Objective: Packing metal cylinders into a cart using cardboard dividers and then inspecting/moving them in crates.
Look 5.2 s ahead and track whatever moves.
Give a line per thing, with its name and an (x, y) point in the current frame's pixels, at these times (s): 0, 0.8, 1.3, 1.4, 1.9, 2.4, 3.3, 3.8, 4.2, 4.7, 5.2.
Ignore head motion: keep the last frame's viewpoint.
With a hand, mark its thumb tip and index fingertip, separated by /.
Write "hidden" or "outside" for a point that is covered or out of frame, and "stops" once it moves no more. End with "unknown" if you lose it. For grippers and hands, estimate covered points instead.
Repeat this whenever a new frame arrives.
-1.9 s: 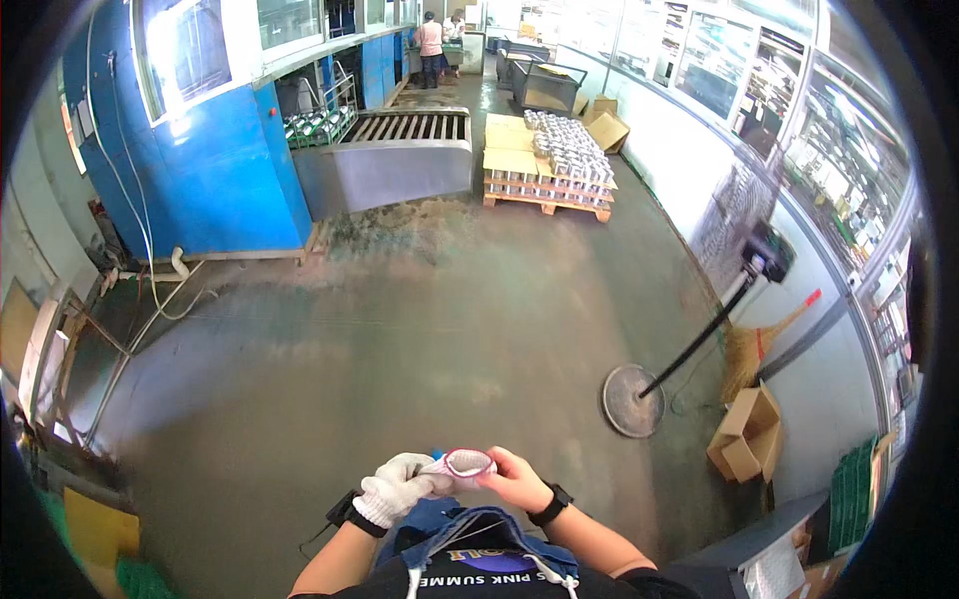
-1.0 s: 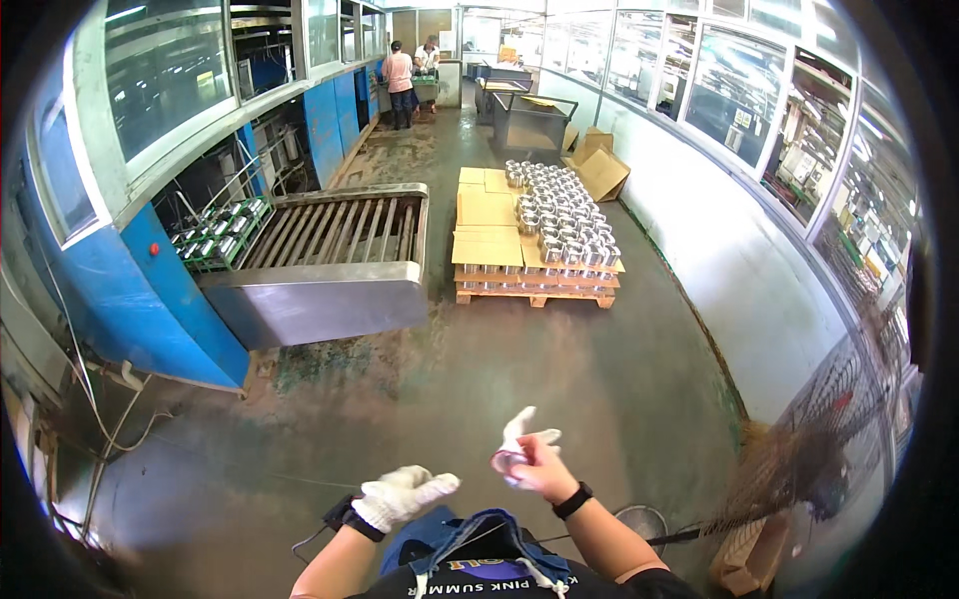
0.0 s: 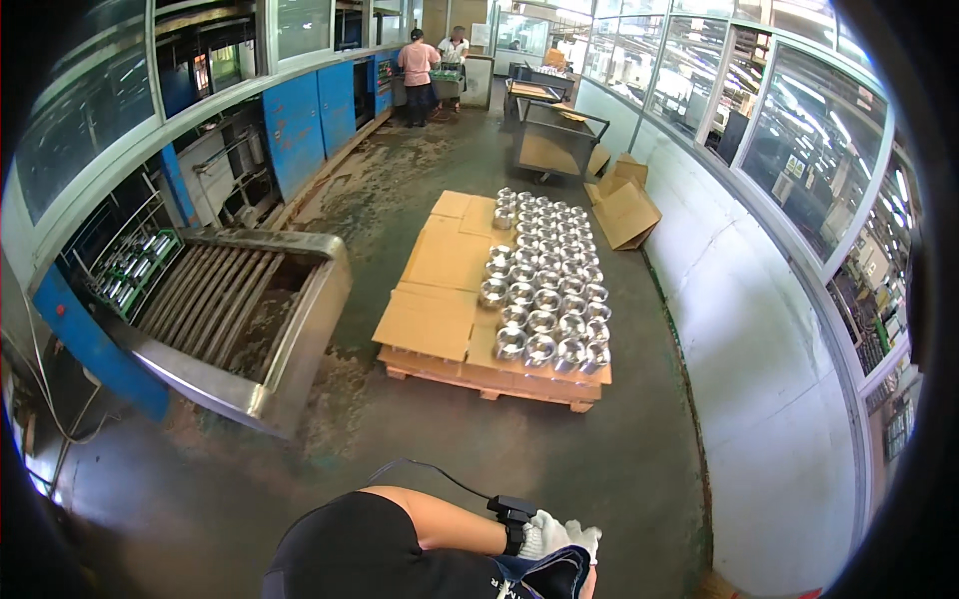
left hand: (578, 548)/(580, 539) (719, 389)/(713, 386) (730, 331)/(714, 333) (730, 297)/(714, 302) (704, 258)/(695, 268) (661, 194)/(658, 204) (571, 165)/(565, 172) (536, 126)/(528, 128) (498, 125)/(494, 130) (470, 108)/(465, 111) (471, 101)/(466, 103)
right hand: (544, 537)/(546, 536) (695, 365)/(686, 365) (716, 314)/(707, 315) (712, 302)/(703, 303) (680, 266)/(670, 266) (647, 230)/(641, 238) (617, 145)/(619, 149) (582, 119)/(586, 118) (547, 105)/(551, 106) (527, 105)/(536, 111) (509, 97)/(519, 105)

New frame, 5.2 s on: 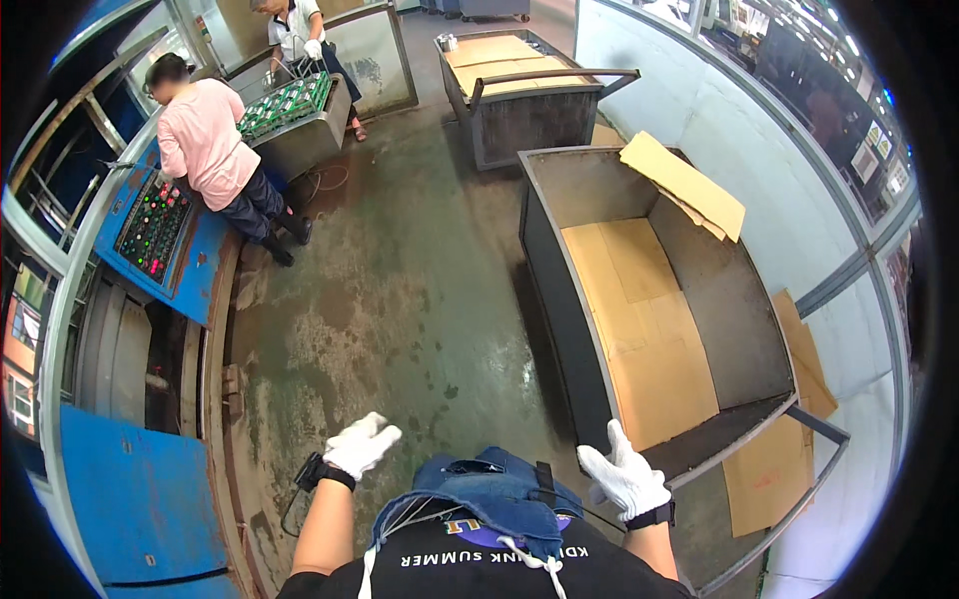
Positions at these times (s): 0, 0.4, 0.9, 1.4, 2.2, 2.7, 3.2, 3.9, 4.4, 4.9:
narrow cardboard strip: (685, 183) (685, 183) (685, 183) (685, 183) (682, 189) (709, 164) (646, 60) (492, 16) (423, 34) (416, 10)
left hand: (395, 435)/(381, 425) (367, 336)/(356, 338) (368, 261)/(355, 266) (381, 284)/(364, 298) (391, 275)/(373, 289) (401, 241)/(387, 258) (380, 214)/(371, 228) (386, 116)/(376, 128) (399, 70)/(403, 79) (396, 34)/(399, 37)
right hand: (583, 457)/(620, 431) (593, 305)/(640, 302) (634, 201)/(659, 235) (659, 194)/(654, 217) (648, 190)/(644, 204) (681, 168)/(684, 181) (618, 73)/(623, 75) (475, 43)/(484, 42) (419, 56)/(420, 57) (460, 50)/(476, 61)

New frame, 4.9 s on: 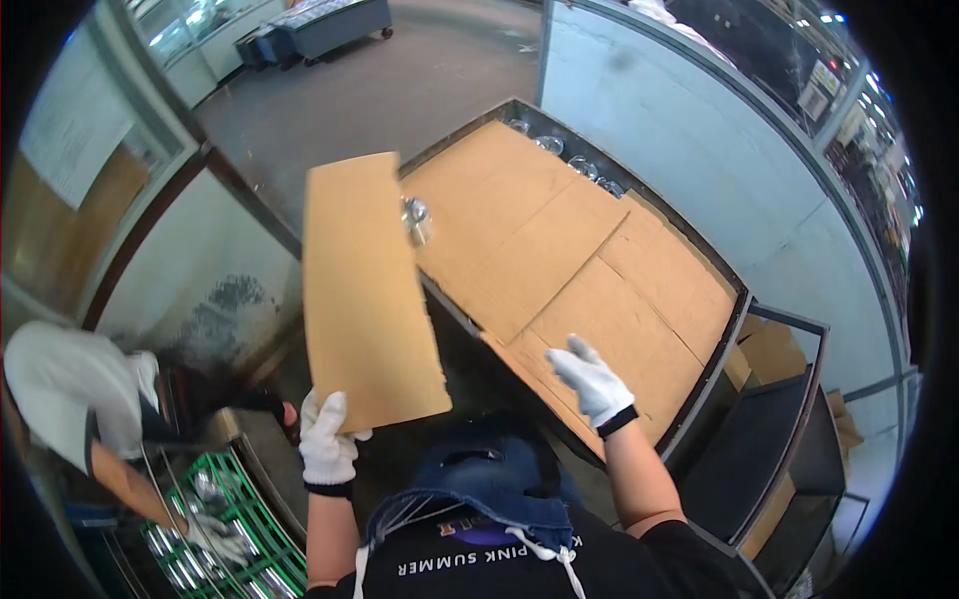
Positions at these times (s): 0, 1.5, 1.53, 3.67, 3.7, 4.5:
narrow cardboard strip: (367, 292) (427, 146) (428, 145) (237, 289) (241, 287) (415, 201)
folded cardboard sheet: (506, 225) (539, 157) (541, 155) (398, 220) stops
left hand: (339, 394)/(349, 384) (372, 172)/(366, 173) (374, 170)/(368, 172) (316, 341)/(316, 332) (327, 342)/(322, 335) (322, 347)/(322, 350)
right hand: (554, 356)/(571, 342) (513, 185)/(536, 152) (514, 181)/(537, 150) (396, 346)/(389, 336) (393, 355)/(385, 340) (530, 262)/(530, 262)

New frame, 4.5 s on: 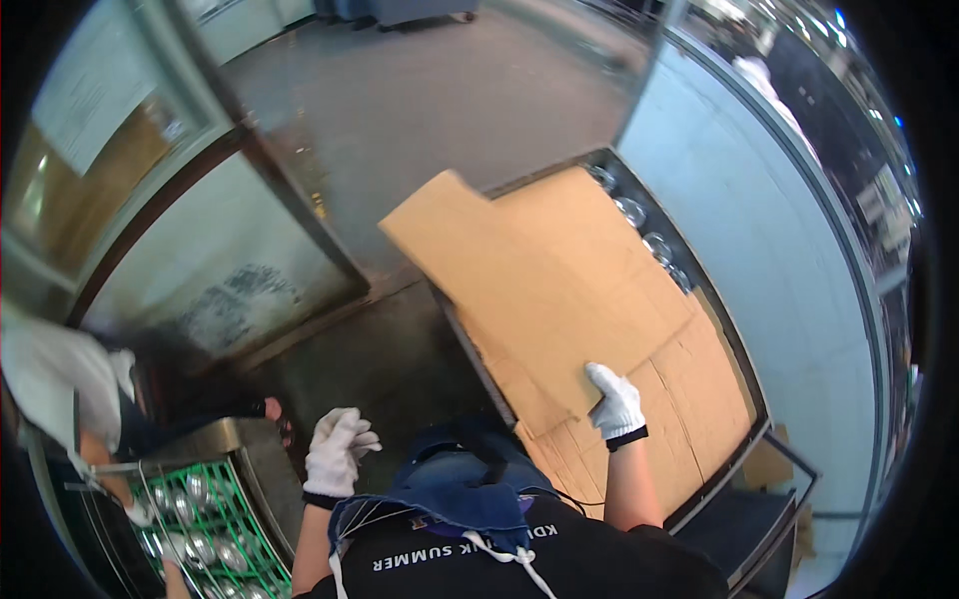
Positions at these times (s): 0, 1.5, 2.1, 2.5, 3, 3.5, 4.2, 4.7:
narrow cardboard strip: (494, 292) (631, 238) (598, 221) hidden hidden hidden hidden hidden
left hand: (351, 416)/(349, 414) (398, 417)/(390, 418) (370, 485)/(369, 481) (333, 586)/(334, 576) outside outside outside outside
right hand: (591, 372)/(589, 367) (652, 328)/(657, 323) (501, 333)/(500, 312) (335, 473)/(323, 458) (232, 547)/(214, 533) (175, 540)/(182, 516) (176, 532)/(179, 508) (188, 552)/(193, 529)

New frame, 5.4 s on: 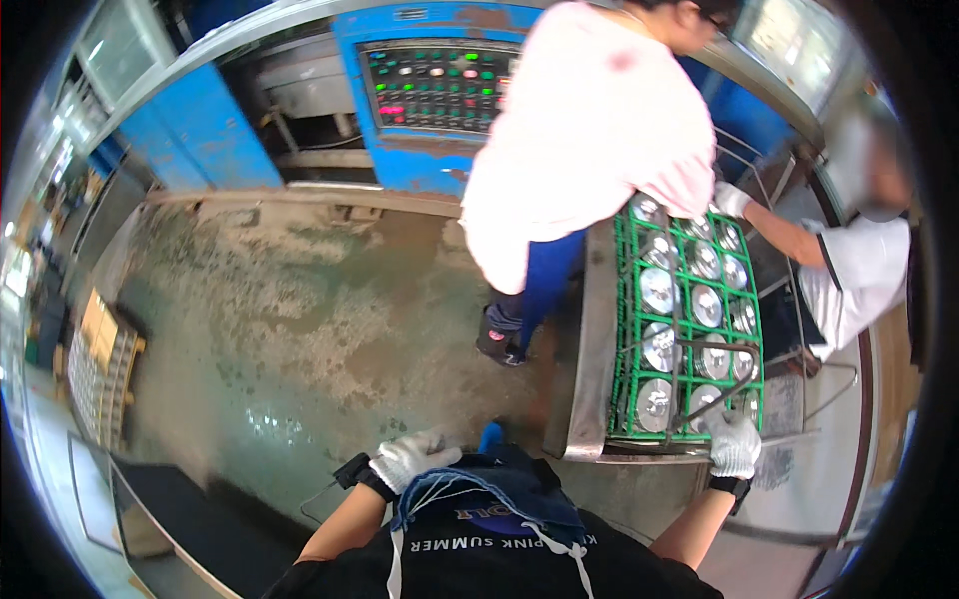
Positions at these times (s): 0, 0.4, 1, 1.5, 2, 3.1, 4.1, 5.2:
left hand: (459, 453)/(450, 440) (507, 401)/(491, 394) (552, 341)/(548, 320) (569, 265)/(563, 252) (606, 48)/(580, 43) (568, 13)/outside (677, 270)/(703, 249) (599, 591)/(608, 589)
right hand: (709, 409)/(715, 425) (706, 414)/(710, 430) (770, 437)/(772, 400) (752, 394)/(754, 393) (734, 395)/(731, 395) (682, 333)/(728, 382) (457, 408)/(456, 436) outside

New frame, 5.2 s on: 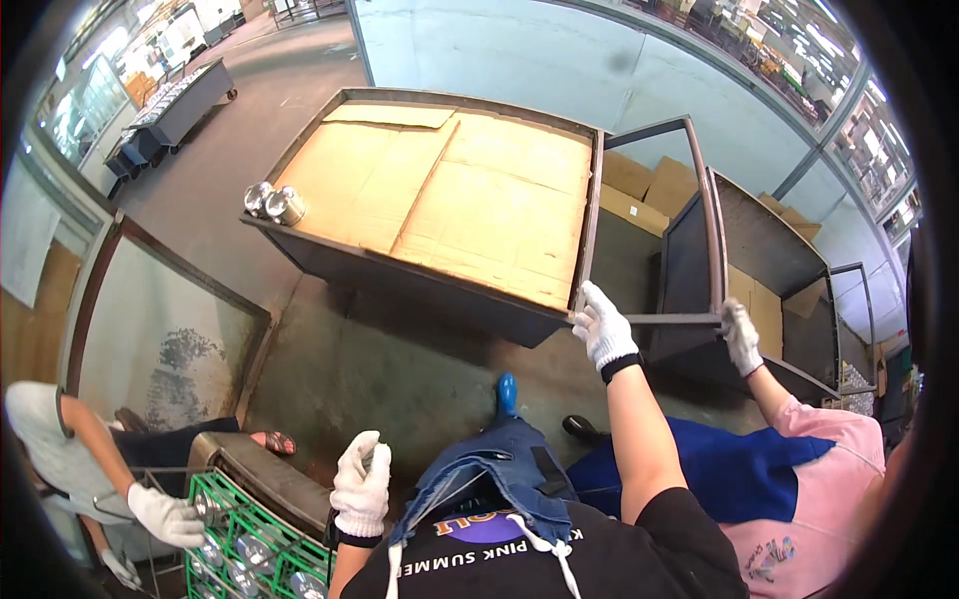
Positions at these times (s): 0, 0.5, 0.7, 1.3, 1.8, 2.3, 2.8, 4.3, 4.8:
large creased cardboard sheet with flap: (502, 202) (500, 208) (496, 204) (421, 112) (382, 148) (454, 169) (425, 183) (447, 171) (409, 146)
shiny metal piston: hidden hidden hidden (556, 253) (556, 253) (561, 244) (558, 235) (601, 124) (328, 165)
left hand: (382, 451)/(371, 437) (388, 315)/(374, 309) (394, 287)/(383, 280) (394, 75)/(404, 72) (326, 112)/(345, 103) (425, 151)/(412, 159) (378, 207)/(365, 190) (401, 199)/(410, 193) (409, 201)/(419, 200)
right hand: (588, 288)/(582, 288) (541, 271)/(561, 283) (550, 267)/(559, 276) (418, 109)/(440, 96) (492, 207)/(502, 217) (540, 248)/(547, 250) (539, 239)/(551, 234) (595, 124)/(608, 117) (326, 177)/(335, 179)

